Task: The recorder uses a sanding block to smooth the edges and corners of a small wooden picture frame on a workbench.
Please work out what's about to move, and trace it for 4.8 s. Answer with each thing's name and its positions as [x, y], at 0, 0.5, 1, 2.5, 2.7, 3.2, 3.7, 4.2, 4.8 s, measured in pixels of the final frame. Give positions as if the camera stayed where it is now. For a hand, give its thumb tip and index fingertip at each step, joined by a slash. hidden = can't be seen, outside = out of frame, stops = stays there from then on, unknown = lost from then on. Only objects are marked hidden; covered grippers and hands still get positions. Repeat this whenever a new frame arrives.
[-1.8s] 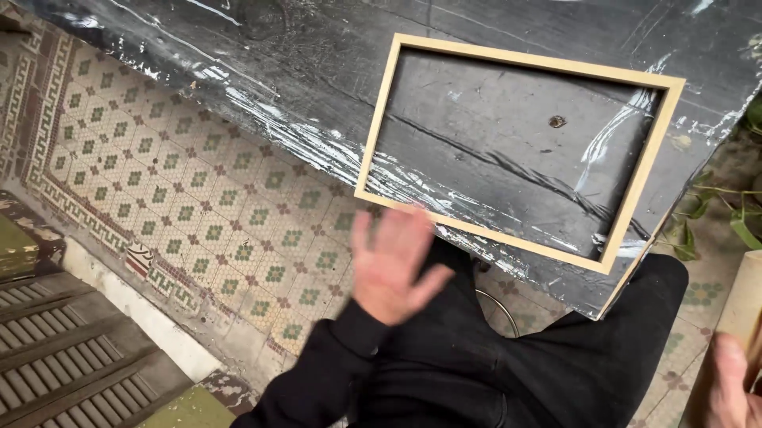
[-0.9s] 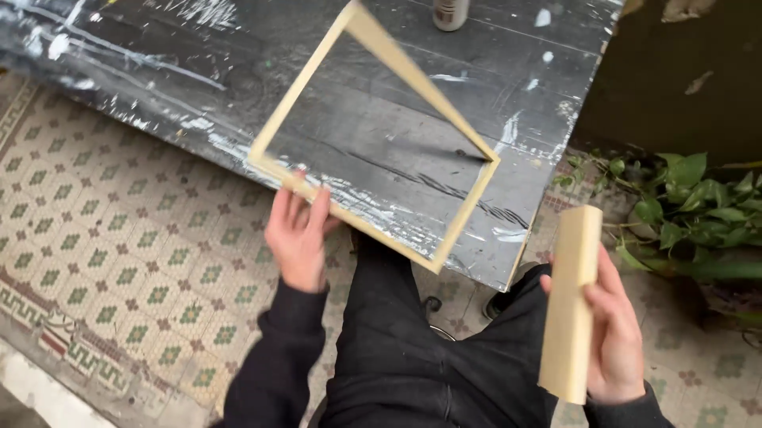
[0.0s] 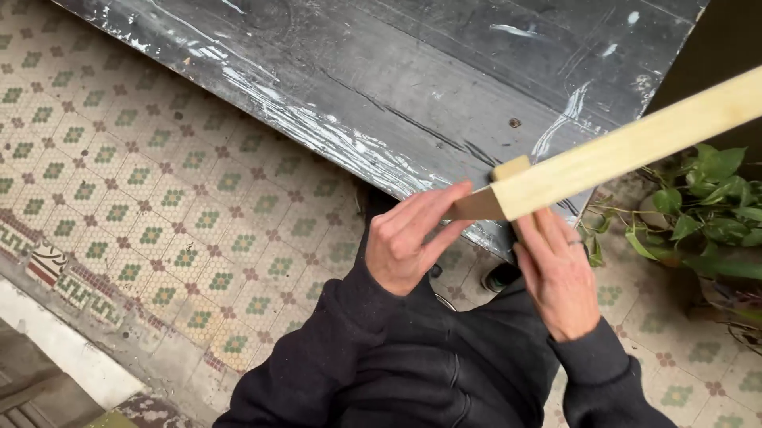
light wooden picture frame: [583, 166] [584, 164] [586, 161] [577, 176] [571, 172] [574, 177] [589, 174] [607, 171] [606, 163]
long tan sanding block: [527, 216] [516, 214] [542, 212] [497, 249] [496, 230] [529, 223] [573, 227] [582, 233] [582, 210]
left hand: [465, 220]/[462, 177] [470, 216]/[469, 178] [465, 216]/[467, 174] [463, 220]/[464, 180] [464, 225]/[468, 183] [457, 229]/[464, 187] [459, 230]/[464, 185] [454, 226]/[461, 196] [450, 242]/[458, 202]
right hand: [520, 249]/[523, 205] [522, 242]/[507, 197] [531, 239]/[512, 197] [488, 279]/[479, 233] [502, 260]/[489, 221] [517, 245]/[509, 210] [533, 249]/[513, 222] [549, 255]/[531, 219] [557, 234]/[556, 197]

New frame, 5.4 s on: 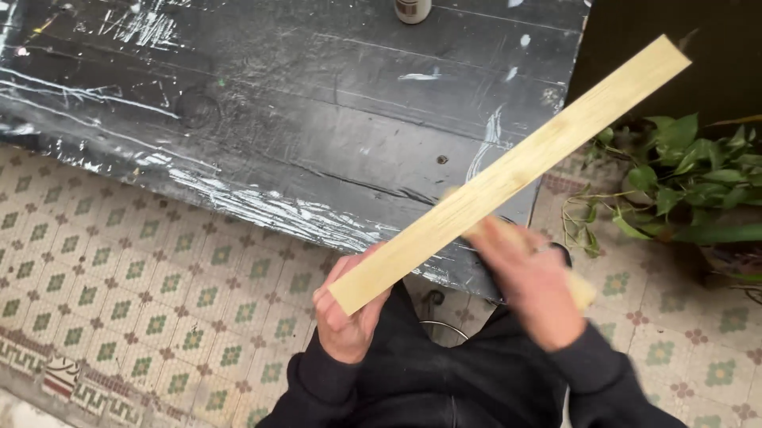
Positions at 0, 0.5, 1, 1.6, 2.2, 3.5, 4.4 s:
light wooden picture frame: [494, 187] [432, 144] [407, 133] [391, 120] [396, 113] [411, 133] [414, 130]
long tan sanding block: [519, 245] [525, 237] [536, 227] [518, 219] [543, 216] [458, 238] [460, 248]
left hand: [390, 270]/[383, 251] [373, 239]/[361, 208] [366, 217]/[355, 192] [360, 208]/[352, 186] [360, 202]/[349, 179] [371, 202]/[354, 168] [373, 203]/[355, 167]
right hand: [491, 266]/[470, 226] [513, 266]/[475, 231] [512, 254]/[487, 224] [519, 243]/[500, 205] [523, 248]/[496, 212] [475, 259]/[451, 226] [458, 277]/[444, 247]

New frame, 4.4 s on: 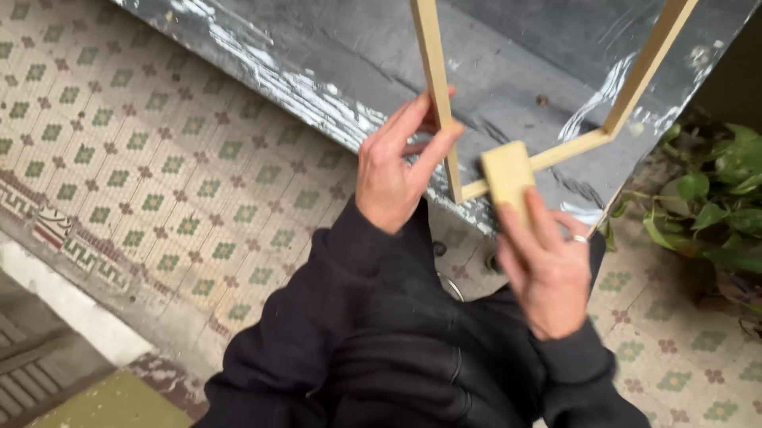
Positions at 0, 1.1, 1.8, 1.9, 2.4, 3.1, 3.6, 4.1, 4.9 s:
light wooden picture frame: [538, 53] [522, 57] [535, 97] [541, 56] [738, 138] [624, 140] [598, 138] [590, 137] [587, 140]
long tan sanding block: [522, 216] [504, 231] [615, 277] [622, 266] [542, 222] [517, 218] [496, 221] [496, 217] [493, 209]
left hand: [452, 137]/[442, 87] [442, 144]/[433, 100] [453, 207]/[448, 167] [442, 206]/[434, 165] [565, 204]/[599, 147] [457, 213]/[460, 182] [459, 203]/[460, 167] [453, 195]/[453, 160] [453, 201]/[449, 172]
right hand: [507, 247]/[506, 210] [526, 256]/[516, 218] [586, 300]/[604, 269] [593, 293]/[613, 259] [514, 249]/[512, 213] [500, 245]/[497, 207] [487, 259]/[475, 214] [494, 251]/[479, 209] [476, 235]/[470, 196]

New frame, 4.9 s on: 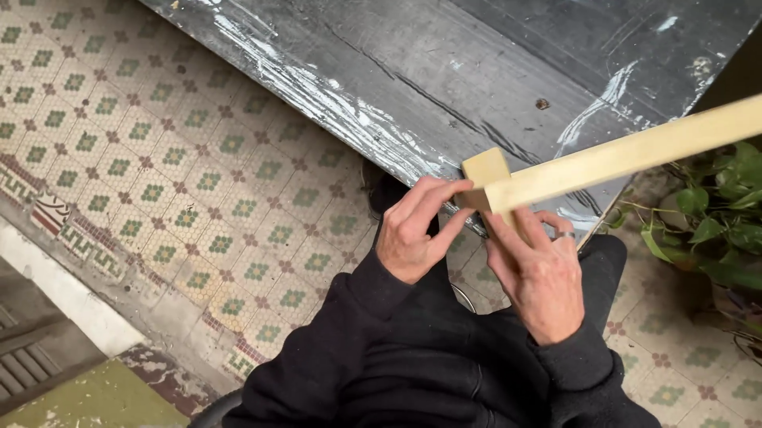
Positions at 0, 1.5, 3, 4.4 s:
light wooden picture frame: [617, 160] [619, 156] [649, 162] [640, 162]
long tan sanding block: [510, 224] [507, 220] [631, 212] [634, 224]
left hand: [470, 213]/[468, 183] [471, 212]/[470, 182] [471, 213]/[477, 196] [470, 216]/[476, 199]
right hand: [490, 248]/[487, 208] [489, 249]/[483, 207] [610, 248]/[595, 194] [605, 238]/[587, 194]

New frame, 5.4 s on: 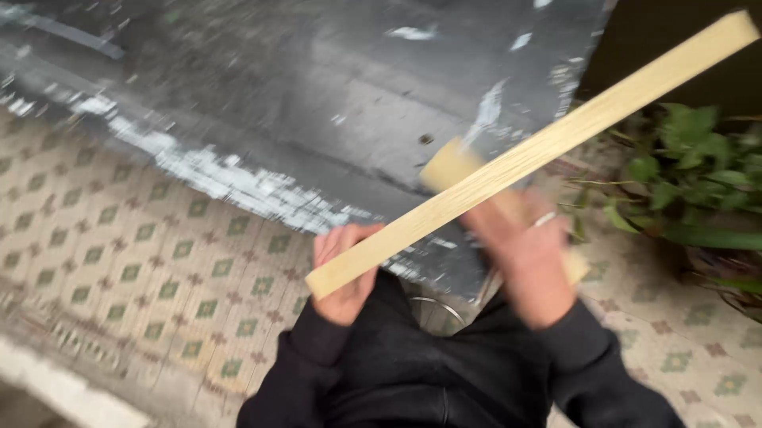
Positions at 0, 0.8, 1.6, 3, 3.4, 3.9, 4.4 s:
light wooden picture frame: [518, 164] [506, 171] [495, 183] [508, 167] [466, 148] [435, 126] [436, 120]
long tan sanding block: [506, 209] [529, 198] [560, 201] [594, 180] [576, 185] [574, 187] [571, 181]
left hand: [380, 252]/[384, 231] [379, 254]/[381, 231] [378, 251]/[381, 227] [379, 258]/[383, 233] [376, 241]/[371, 220] [363, 234]/[360, 225] [365, 234]/[362, 223]
right hand: [503, 237]/[474, 209] [520, 223]/[493, 192] [535, 226]/[519, 185] [567, 191]/[558, 148] [552, 215]/[536, 170] [556, 208]/[534, 174] [551, 208]/[532, 172]

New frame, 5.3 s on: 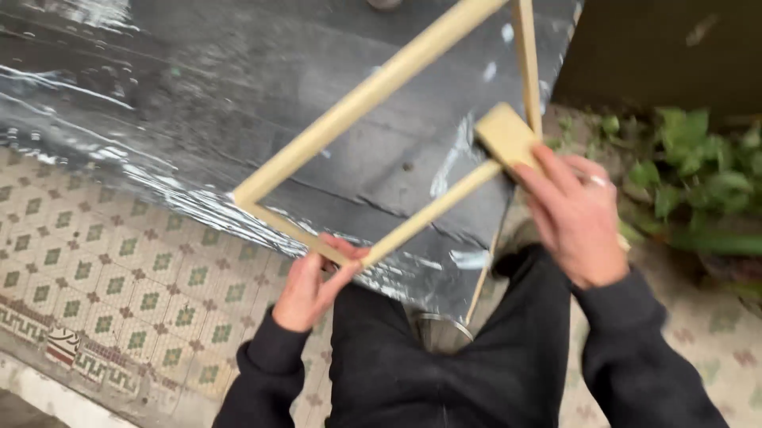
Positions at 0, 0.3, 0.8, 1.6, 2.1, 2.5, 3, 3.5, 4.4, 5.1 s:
light wooden picture frame: [411, 145] [405, 148] [423, 133] [406, 144] [401, 142] [406, 133] [400, 140] [396, 142] [393, 140] [390, 137]
long tan sanding block: [550, 181] [531, 180] [536, 179] [480, 241] [430, 274] [460, 234] [419, 275] [397, 287] [397, 287] [402, 281]
left hand: [353, 272]/[353, 262] [354, 274]/[350, 262] [355, 264]/[351, 254] [350, 265]/[340, 244] [354, 264]/[332, 221] [352, 262]/[322, 214] [345, 252]/[323, 215] [345, 252]/[322, 213] [347, 254]/[326, 218] [341, 257]/[319, 217]
right hand: [530, 197]/[518, 164] [521, 208]/[498, 170] [527, 204]/[512, 175] [472, 254]/[446, 234] [439, 304]/[404, 271] [460, 256]/[438, 225] [426, 297]/[392, 268] [398, 315]/[374, 285] [390, 302]/[372, 273] [396, 291]/[383, 265]

